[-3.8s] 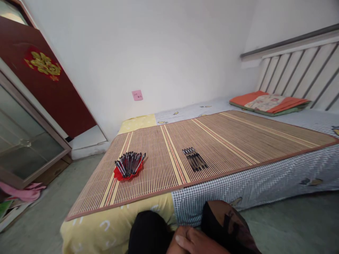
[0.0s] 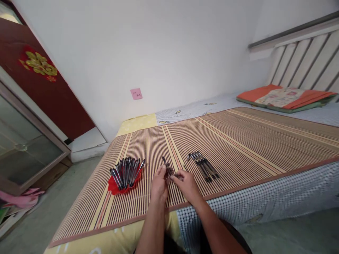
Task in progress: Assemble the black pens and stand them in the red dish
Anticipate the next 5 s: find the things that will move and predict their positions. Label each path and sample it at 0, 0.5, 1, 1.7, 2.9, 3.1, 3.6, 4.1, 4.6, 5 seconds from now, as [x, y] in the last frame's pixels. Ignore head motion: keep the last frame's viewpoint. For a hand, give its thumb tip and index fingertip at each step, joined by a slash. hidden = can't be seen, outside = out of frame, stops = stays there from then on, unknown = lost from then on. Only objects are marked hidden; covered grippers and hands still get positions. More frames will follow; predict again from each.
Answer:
black pen barrel: [167, 168] [175, 175] [175, 177] [170, 175] [163, 173] [161, 171] [156, 176] [159, 176] [157, 179] [161, 178]
thin pen refill: hidden hidden hidden hidden [178, 167] [178, 167] [178, 167] [178, 167] [178, 167] [185, 169]
left hand: [167, 165]/[168, 166] [176, 168]/[176, 172] [176, 171]/[177, 175] [172, 170]/[172, 175] [162, 169]/[163, 169] [156, 168]/[157, 168] [154, 168]/[156, 170] [156, 171]/[160, 172] [155, 168]/[157, 172] [161, 167]/[163, 173]
right hand: [171, 176]/[174, 180] [180, 160]/[175, 163] [176, 163]/[173, 167] [172, 163]/[168, 167] [165, 168]/[165, 172] [162, 175]/[160, 178] [161, 178]/[161, 183] [162, 177]/[164, 186] [169, 173]/[170, 179] [190, 174]/[192, 174]

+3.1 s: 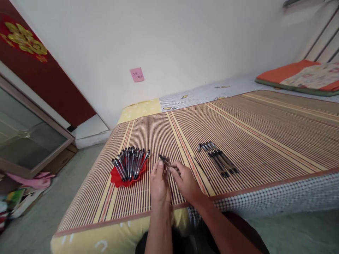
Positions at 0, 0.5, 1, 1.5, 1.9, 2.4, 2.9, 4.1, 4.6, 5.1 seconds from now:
black pen barrel: [168, 164] [163, 169] [167, 170] [165, 172] [169, 171] [173, 170] [174, 169] [176, 164] stops
thin pen refill: [201, 168] [201, 168] [201, 168] [201, 168] [200, 164] [187, 160] [183, 155] [190, 135] stops
left hand: [163, 161]/[164, 160] [162, 162]/[163, 163] [164, 166]/[168, 166] [162, 162]/[164, 165] [169, 160]/[171, 166] [183, 166]/[181, 167] [186, 168]/[183, 166] [180, 159]/[185, 162] [183, 161]/[188, 162] [184, 162]/[188, 161]
right hand: [170, 169]/[168, 171] [170, 172]/[170, 178] [171, 173]/[173, 182] [179, 166]/[179, 173] [200, 166]/[203, 166] [187, 160]/[187, 162] [183, 157]/[184, 161] [190, 133]/[190, 135] [197, 128]/[197, 130] [196, 129]/[196, 130]

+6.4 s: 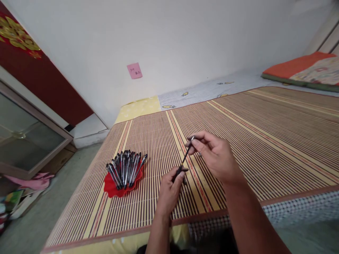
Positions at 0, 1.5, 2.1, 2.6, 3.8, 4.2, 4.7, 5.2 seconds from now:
black pen barrel: [177, 175] [174, 175] [173, 173] [171, 172] [175, 175] [176, 175] [177, 177] [175, 179]
left hand: [184, 172]/[188, 169] [174, 168]/[180, 173] [173, 168]/[177, 173] [171, 168]/[177, 172] [175, 168]/[180, 174] stops
right hand: [192, 140]/[189, 140] [176, 151]/[169, 153] [177, 150]/[171, 153] [179, 147]/[173, 154] [174, 155]/[171, 157] [174, 156]/[172, 157] [174, 156]/[176, 159] [174, 153]/[172, 159]

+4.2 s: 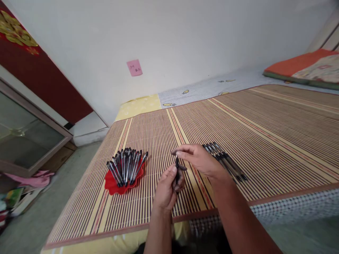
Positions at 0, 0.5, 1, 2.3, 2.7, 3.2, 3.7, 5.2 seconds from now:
black pen barrel: [177, 173] [178, 174] [177, 177] [176, 177] [171, 175] [168, 173] stops
left hand: [177, 166]/[181, 173] [179, 166]/[181, 174] [176, 165]/[180, 173] [176, 165]/[176, 165] [172, 164]/[173, 165] [168, 161]/[169, 161] [166, 162]/[169, 166] [168, 164]/[167, 160]
right hand: [176, 153]/[174, 154] [175, 153]/[177, 156] [176, 150]/[173, 156] [172, 156]/[174, 159] [170, 160]/[170, 161] [165, 157]/[164, 159] [164, 159]/[166, 163] [165, 161]/[166, 167]

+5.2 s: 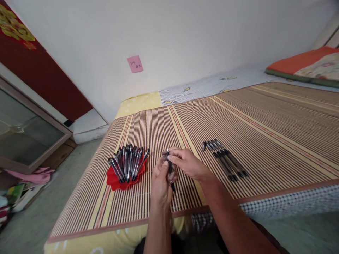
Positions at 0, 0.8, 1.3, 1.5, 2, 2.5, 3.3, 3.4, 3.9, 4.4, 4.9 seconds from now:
black pen barrel: [171, 170] [169, 169] [174, 166] [175, 166] [178, 167] [181, 165] [180, 170] [180, 170] [180, 172] [185, 167] [147, 164]
clear and black pen cap: [204, 146] [201, 149] [199, 151] [198, 151] [190, 145] [189, 145] [185, 148] [185, 148] [182, 155] [186, 151] [142, 150]
left hand: [171, 160]/[169, 157] [170, 158]/[169, 159] [178, 161]/[174, 163] [180, 161]/[175, 164] [181, 160]/[182, 160] [183, 162]/[185, 160] [184, 163]/[181, 158] [184, 163]/[181, 157] [183, 163]/[179, 157] [188, 168]/[185, 168] [147, 165]/[146, 162]
right hand: [168, 157]/[168, 163] [205, 149]/[199, 146] [197, 153]/[198, 152] [197, 155]/[198, 152] [189, 147]/[187, 143] [188, 145]/[185, 139] [188, 143]/[180, 137] [187, 144]/[180, 138] [183, 151]/[177, 145] [184, 149]/[184, 143] [185, 146]/[183, 142]

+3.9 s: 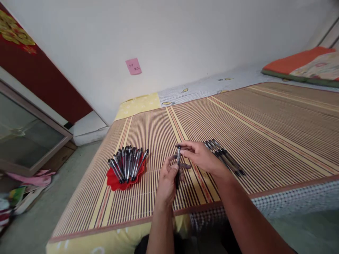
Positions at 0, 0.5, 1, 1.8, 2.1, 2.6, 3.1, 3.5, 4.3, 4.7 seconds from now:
black pen barrel: [178, 172] [183, 167] [147, 165] [120, 166] hidden hidden hidden hidden hidden hidden
clear and black pen cap: [179, 155] [182, 151] [140, 151] hidden hidden hidden hidden hidden hidden hidden
black pen barrel: [223, 165] [223, 165] [223, 165] [223, 165] [223, 165] [223, 165] [223, 166] [220, 167] [179, 169] [176, 168]
left hand: [181, 163]/[177, 158] [186, 167]/[183, 168] [146, 165]/[145, 163] [124, 163]/[124, 164] [134, 158]/[136, 164] [165, 160]/[166, 169] [166, 159]/[165, 165] [168, 160]/[167, 166] [180, 162]/[181, 169] [176, 161]/[179, 165]
right hand: [181, 152]/[175, 146] [182, 149]/[183, 143] [183, 146]/[181, 143] [189, 143]/[186, 141] [184, 146]/[181, 148] [180, 172]/[178, 173] [221, 162]/[220, 162] [218, 164]/[219, 164] [192, 166]/[190, 166] [224, 157]/[218, 157]

